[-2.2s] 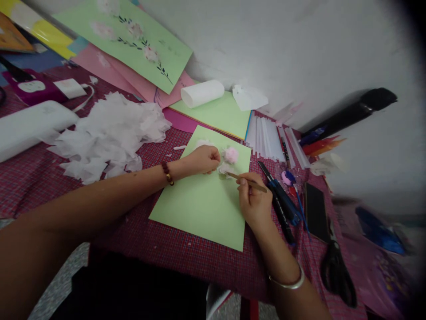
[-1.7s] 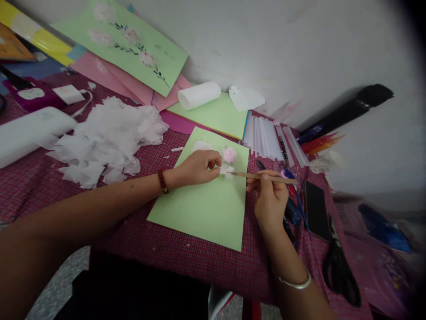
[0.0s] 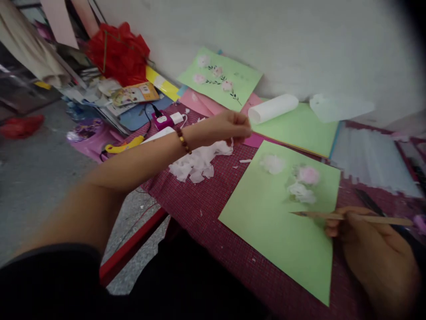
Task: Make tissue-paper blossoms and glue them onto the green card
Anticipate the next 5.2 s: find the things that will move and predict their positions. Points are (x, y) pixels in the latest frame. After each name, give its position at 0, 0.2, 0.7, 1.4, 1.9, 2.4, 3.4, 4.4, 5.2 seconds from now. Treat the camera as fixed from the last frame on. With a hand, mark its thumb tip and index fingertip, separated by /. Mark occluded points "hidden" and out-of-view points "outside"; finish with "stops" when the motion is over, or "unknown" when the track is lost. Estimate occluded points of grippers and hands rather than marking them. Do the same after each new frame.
pointed wooden stick: (351, 218) (353, 218) (354, 219) (356, 211) (362, 209) (352, 214) (353, 215) (404, 233) (352, 217)
small white tissue piece: hidden hidden (223, 165) (289, 176) (300, 186) (304, 190) hidden hidden hidden
left hand: (250, 134)/(247, 140) (214, 173)/(212, 173) (215, 163)/(217, 166) (283, 178)/(283, 176) (286, 184)/(291, 188) (290, 186)/(298, 187) (282, 170)/(284, 172) (288, 183)/(291, 186) (195, 182)/(193, 182)
right hand: (350, 218)/(342, 215) (347, 217)/(340, 214) (346, 212)/(337, 211) (352, 207)/(341, 206) (367, 206)/(355, 205) (343, 210)/(332, 208) (349, 210)/(336, 210) (401, 228)/(378, 222) (348, 211)/(339, 212)

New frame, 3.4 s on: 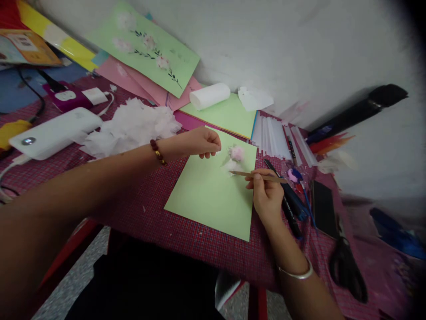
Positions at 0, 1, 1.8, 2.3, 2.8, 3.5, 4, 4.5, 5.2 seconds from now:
pointed wooden stick: (259, 177) (279, 181) (260, 178) (274, 180) (259, 182) (265, 181) (260, 177) (275, 177) (248, 180)
small white tissue piece: hidden hidden (135, 172) (203, 154) (222, 156) (224, 157) (224, 162) (236, 168) (232, 163)
left hand: (217, 151)/(218, 153) (224, 162)/(226, 165) (131, 178)/(128, 178) (199, 154)/(195, 156) (221, 155)/(222, 156) (221, 155)/(226, 153) (220, 158)/(222, 159) (229, 167)/(232, 169) (229, 153)/(227, 157)
right hand: (257, 174)/(251, 176) (278, 178)/(269, 178) (258, 175)/(254, 177) (271, 175)/(269, 178) (253, 181)/(248, 180) (260, 179)/(254, 178) (255, 175)/(250, 174) (272, 174)/(265, 175) (245, 181)/(239, 178)

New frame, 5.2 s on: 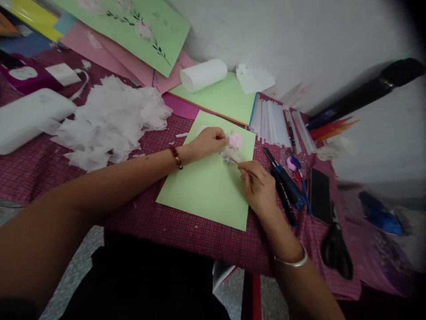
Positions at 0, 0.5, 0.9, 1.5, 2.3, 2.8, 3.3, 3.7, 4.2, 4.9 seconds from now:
pointed wooden stick: (246, 171) (264, 168) (260, 169) (256, 171) (252, 166) (255, 165) stops
small white tissue piece: hidden hidden hidden hidden hidden hidden (210, 141) (210, 154) (214, 155) (221, 157)
left hand: (226, 143)/(223, 146) (227, 97)/(221, 106) (113, 157)/(117, 156) (106, 139)/(103, 141) (210, 144)/(215, 145) (188, 151)/(191, 152) (205, 142)/(207, 145) (204, 149)/(210, 154) (210, 154)/(219, 150) (214, 154)/(217, 156)
right hand: (243, 172)/(236, 169) (262, 166)/(258, 167) unknown

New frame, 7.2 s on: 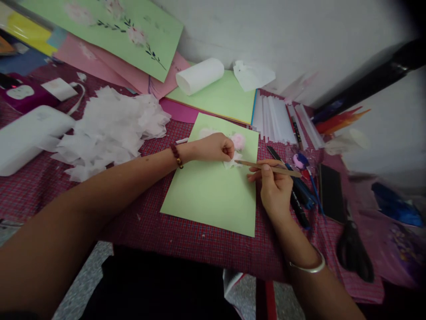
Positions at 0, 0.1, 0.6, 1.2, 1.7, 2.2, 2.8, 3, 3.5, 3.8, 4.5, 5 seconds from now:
pointed wooden stick: (268, 168) (269, 168) (259, 174) (268, 179) (260, 174) (260, 173) (253, 173) (258, 176) (291, 167) (272, 172) (267, 168) (264, 169)
small white tissue piece: hidden hidden hidden hidden hidden hidden (193, 173) (238, 178) (231, 141) (220, 141) (220, 147) (221, 147)
left hand: (227, 160)/(230, 162) (227, 159)/(230, 162) (227, 156)/(230, 159) (227, 152)/(230, 156) outside/(208, 1) (128, 183)/(117, 179) (195, 168)/(191, 176) (236, 174)/(230, 181) (228, 146)/(226, 145) (217, 145)/(218, 145) (217, 148)/(217, 150) (218, 149)/(217, 149)
right hand: (265, 164)/(259, 165) (267, 164)/(261, 165) (253, 172)/(246, 171) (259, 176)/(253, 174) (252, 172)/(248, 173) (253, 173)/(247, 173) (254, 174)/(245, 172) (250, 179)/(248, 175) (293, 162)/(275, 158) (274, 165)/(261, 168) (265, 163)/(255, 165) (263, 163)/(253, 166)

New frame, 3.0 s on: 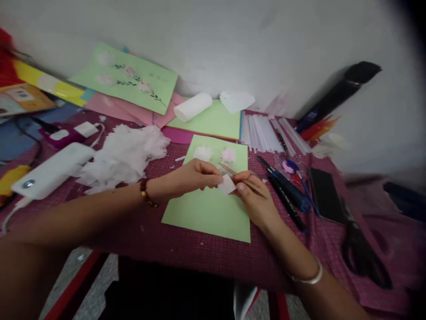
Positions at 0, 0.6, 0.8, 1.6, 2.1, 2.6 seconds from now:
pointed wooden stick: (244, 181) (272, 171) (259, 178) (255, 175) stops
small white tissue piece: (226, 185) (219, 155) (212, 156) (213, 160) (214, 161) (225, 169)
left hand: (223, 181)/(220, 188) (217, 159)/(216, 159) (210, 159)/(210, 159) (210, 162)/(210, 163) (211, 163)/(210, 163) (219, 173)/(219, 176)
right hand: (237, 185)/(236, 182) (272, 167)/(258, 165) (260, 172)/(250, 176) (252, 171)/(245, 174) stops

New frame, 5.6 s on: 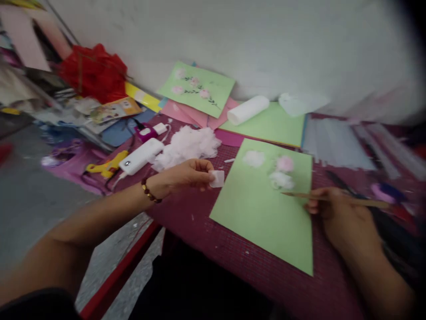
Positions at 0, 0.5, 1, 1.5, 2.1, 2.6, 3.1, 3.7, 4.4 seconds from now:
pointed wooden stick: hidden (336, 200) (329, 201) (323, 197) (307, 198) (307, 196) (311, 203) (306, 200) (334, 195)
small white tissue piece: (216, 179) (267, 193) (274, 193) (282, 192) (284, 198) (285, 197) (284, 195) (289, 193) (279, 168)
left hand: (216, 180)/(210, 178) (261, 193)/(272, 188) (261, 214)/(253, 210) (276, 191)/(269, 200) (284, 198)/(276, 205) (286, 201)/(276, 204) (277, 190)/(279, 196) (283, 196)/(282, 199) (278, 171)/(273, 173)

